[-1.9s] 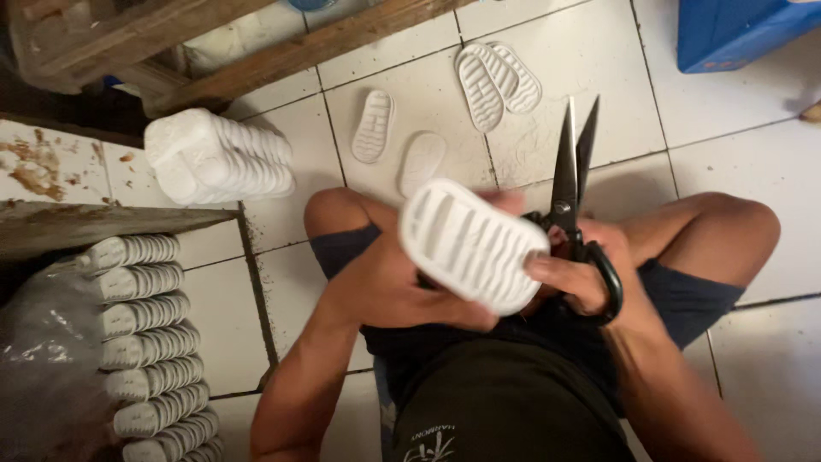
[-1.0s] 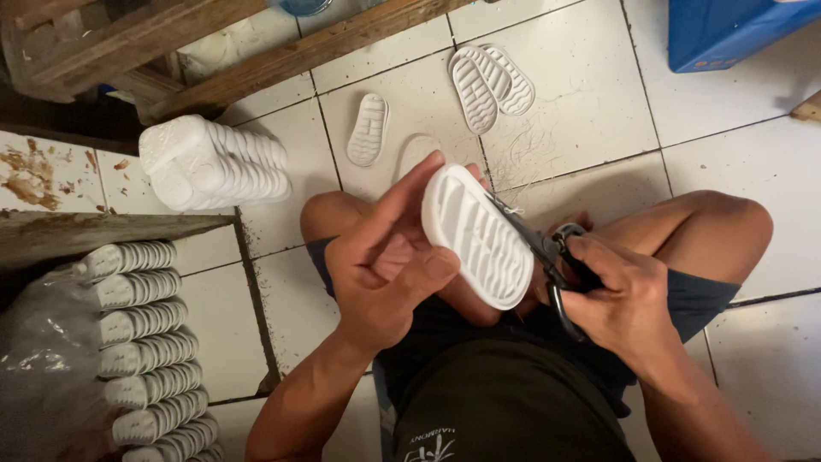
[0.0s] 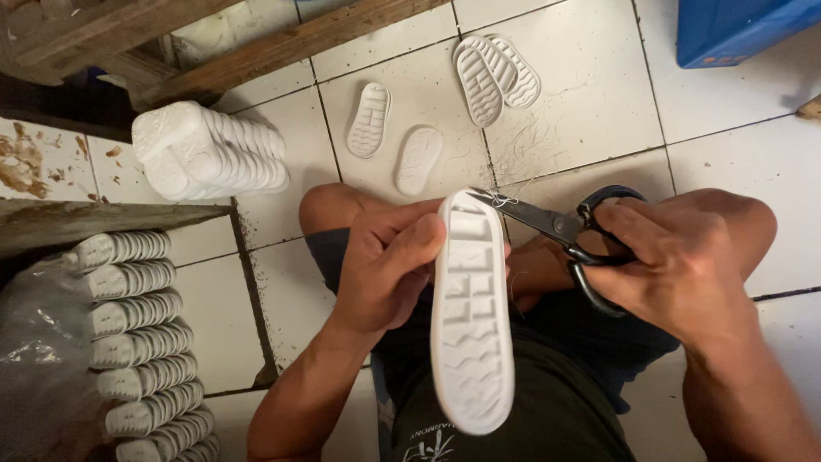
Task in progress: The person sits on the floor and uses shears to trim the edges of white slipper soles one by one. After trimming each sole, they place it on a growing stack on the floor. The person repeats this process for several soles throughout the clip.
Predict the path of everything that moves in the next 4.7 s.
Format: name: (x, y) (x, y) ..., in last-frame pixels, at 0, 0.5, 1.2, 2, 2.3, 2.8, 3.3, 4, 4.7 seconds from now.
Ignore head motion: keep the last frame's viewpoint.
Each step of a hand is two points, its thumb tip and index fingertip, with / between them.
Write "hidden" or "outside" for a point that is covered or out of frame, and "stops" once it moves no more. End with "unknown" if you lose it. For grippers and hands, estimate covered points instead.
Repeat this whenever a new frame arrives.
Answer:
black-handled shears: (562, 228) (562, 192) (555, 249) (572, 240) (550, 244) (535, 230) (551, 247) (522, 130) (527, 185)
white slipper sole: (472, 311) (446, 276) (409, 258) (445, 211) (473, 226) (451, 174) (475, 192) (478, 95) (469, 98)
left hand: (437, 227)/(483, 227) (501, 242)/(556, 230) (483, 266)/(441, 177) (460, 274)/(476, 196) (496, 236)/(507, 218) (416, 183)/(471, 190) (436, 205)/(479, 204) (447, 195)/(454, 185) (456, 80)/(457, 80)
right hand: (580, 251)/(602, 211) (526, 246)/(528, 251) (549, 295)/(577, 258) (548, 265)/(572, 235) (526, 277)/(523, 264) (531, 266)/(561, 223) (532, 279)/(551, 262) (499, 136)/(499, 141) (507, 188)/(507, 195)

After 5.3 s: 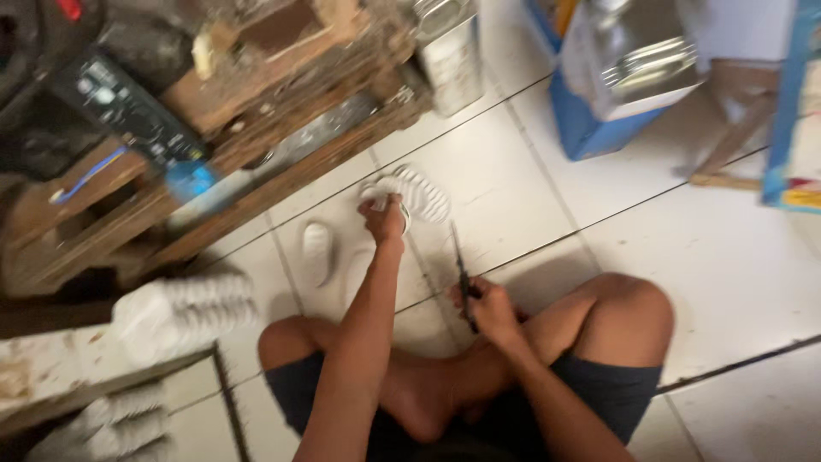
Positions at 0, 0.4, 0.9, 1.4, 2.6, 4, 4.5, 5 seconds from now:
black-handled shears: (463, 280) (461, 276) (470, 274) (492, 277) (489, 326) (465, 341) (460, 337) (474, 336)
white slipper sole: (389, 199) (404, 173) (407, 172) (398, 187) stops
white slipper sole: (317, 253) (317, 253) (317, 253) (320, 244) (325, 325) (323, 416) (333, 457) outside
left hand: (398, 175)/(363, 184) (439, 181)/(387, 160) (440, 192)/(391, 154) (344, 237)/(313, 226) (353, 330)/(293, 265) (339, 379)/(321, 294) (325, 391)/(347, 314) (319, 374)/(378, 345)
right hand: (444, 285)/(447, 287) (438, 281)/(446, 286) (449, 282)/(455, 288) (472, 288)/(478, 295) (476, 366)/(493, 324) (474, 376)/(489, 339) (473, 366)/(482, 331) (486, 362)/(502, 330)

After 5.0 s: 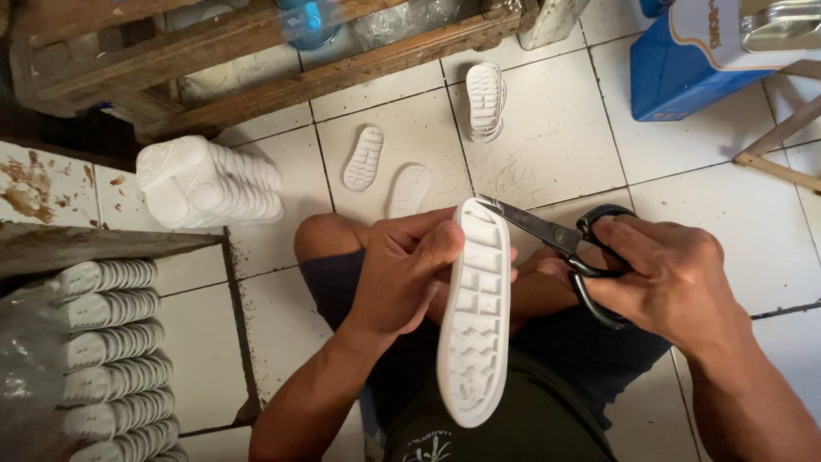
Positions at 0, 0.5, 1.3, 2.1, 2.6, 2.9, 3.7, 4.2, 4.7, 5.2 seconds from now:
black-handled shears: (562, 240) (548, 255) (549, 235) (538, 255) (543, 260) (539, 259) (551, 217) (547, 254) (546, 249) (548, 247)
white slipper sole: (475, 312) (405, 268) (397, 223) (407, 237) (427, 210) (456, 226) (496, 240) (496, 241) (490, 278) (489, 290)
left hand: (452, 227)/(490, 222) (455, 195)/(498, 225) (467, 256)/(436, 179) (476, 284)/(428, 190) (467, 274)/(446, 182) (487, 294)/(479, 202) (465, 268)/(471, 168) (463, 244)/(461, 166) (451, 245)/(468, 194) (450, 236)/(482, 211)
right hand: (569, 265)/(595, 235) (531, 288)/(543, 262) (546, 279)/(534, 275) (536, 295)/(563, 251) (537, 302)/(561, 268) (548, 289)/(560, 259) (544, 265)/(519, 275) (552, 288)/(577, 247) (562, 276)/(573, 243) (563, 276)/(577, 273)

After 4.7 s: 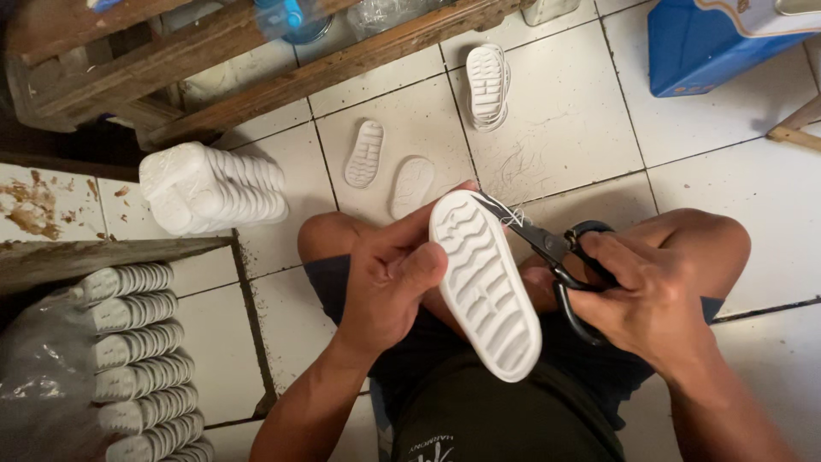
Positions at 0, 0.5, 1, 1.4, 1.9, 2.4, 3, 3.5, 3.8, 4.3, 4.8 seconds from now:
black-handled shears: (552, 246) (553, 244) (565, 249) (567, 256) (566, 205) (558, 255) (542, 241) (539, 241) (544, 243) (530, 260) (560, 241)
white slipper sole: (485, 285) (484, 298) (460, 312) (427, 308) (462, 282) (348, 225) (389, 254) (392, 246) (415, 244) (474, 284) (444, 206)
left hand: (441, 254)/(462, 195) (440, 245)/(478, 213) (441, 232)/(480, 263) (447, 206)/(499, 259) (492, 233)/(536, 264) (407, 256)/(351, 157) (451, 286)/(397, 172) (455, 280)/(406, 173) (457, 293)/(432, 198) (468, 335)/(506, 248) (435, 185)/(477, 183)
right hand: (568, 274)/(580, 240) (569, 274)/(584, 271) (572, 285)/(572, 271) (561, 289)/(590, 259) (534, 258)/(531, 267) (536, 293)/(557, 245) (551, 280)/(581, 242) (533, 277)/(571, 245) (562, 271)/(583, 236) (553, 292)/(567, 253) (545, 271)/(532, 268)

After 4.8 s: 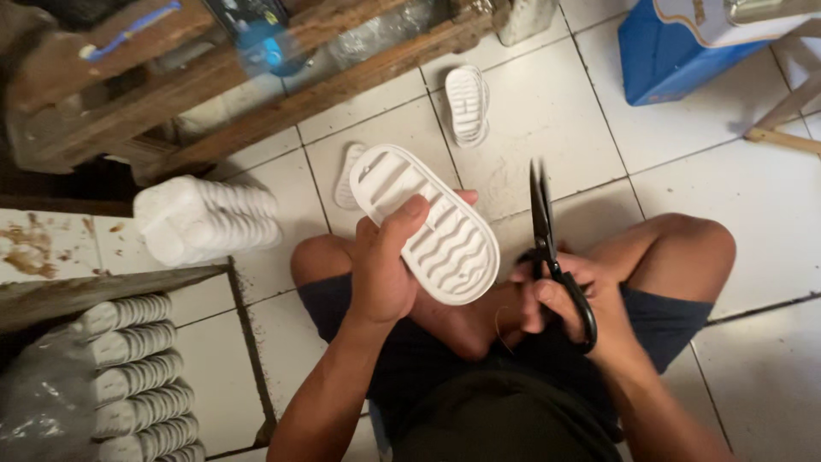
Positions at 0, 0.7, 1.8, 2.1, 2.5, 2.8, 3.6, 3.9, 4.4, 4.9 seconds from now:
black-handled shears: (546, 252) (542, 235) (525, 254) (556, 183) (506, 227) (526, 261) (524, 259) (525, 264) (520, 251) (528, 246)
white slipper sole: (425, 225) (434, 242) (465, 305) (484, 183) (459, 103) stops
white slipper sole: (390, 203) (390, 203) (390, 203) (390, 203) (390, 203) (383, 190) (355, 224) (382, 237) (385, 263) (363, 313)
left hand: (415, 205)/(457, 200) (404, 220)/(474, 217) (433, 249)/(481, 286) (409, 237)/(416, 228) (439, 217)/(425, 196) (425, 195)/(401, 162) (345, 216)/(340, 145) (364, 233)/(369, 155) (415, 252)/(416, 186) (415, 255)/(451, 220)
right hand: (534, 283)/(522, 280) (520, 268)/(527, 245) (511, 286)/(513, 280) (524, 195)/(525, 205) (484, 235)/(484, 240) (511, 277)/(512, 275) (522, 306)/(541, 256) (524, 301)/(542, 271) (528, 278)/(549, 245) (526, 278)/(557, 251)

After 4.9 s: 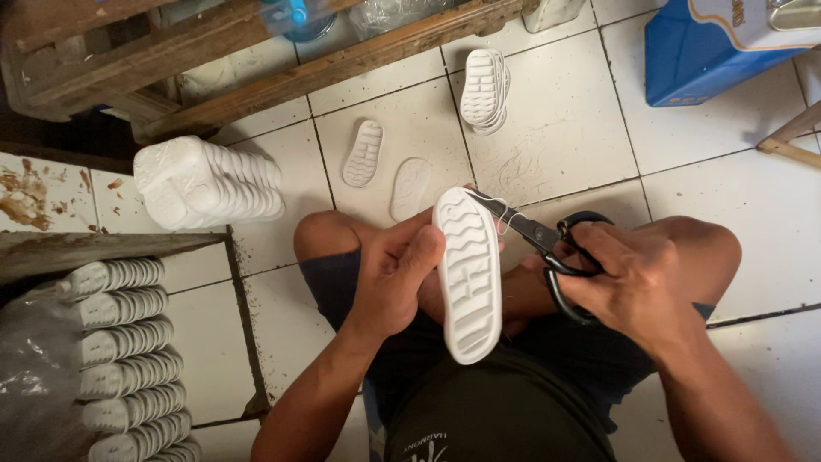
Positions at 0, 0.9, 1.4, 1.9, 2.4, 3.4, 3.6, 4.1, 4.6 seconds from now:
black-handled shears: (541, 237) (563, 248) (562, 234) (545, 262) (557, 264) (576, 229) (582, 216) (548, 256) (559, 259)
white slipper sole: (467, 276) (439, 301) (436, 288) (405, 233) (409, 244) (490, 265) (503, 247) (495, 268) (470, 334)
left hand: (432, 236)/(470, 204) (453, 217)/(505, 259) (487, 205)/(525, 277) (472, 279)/(435, 183) (474, 300)/(433, 192) (494, 349)/(509, 216) (460, 260)/(463, 171) (460, 251)/(451, 186) (445, 238)/(486, 252)
right hand: (536, 269)/(570, 244) (561, 286)/(595, 268) (534, 285)/(530, 246) (526, 295)/(532, 274) (545, 301)/(581, 271) (524, 280)/(545, 282) (561, 280)/(557, 280) (561, 289)/(580, 254) (559, 284)/(556, 288)

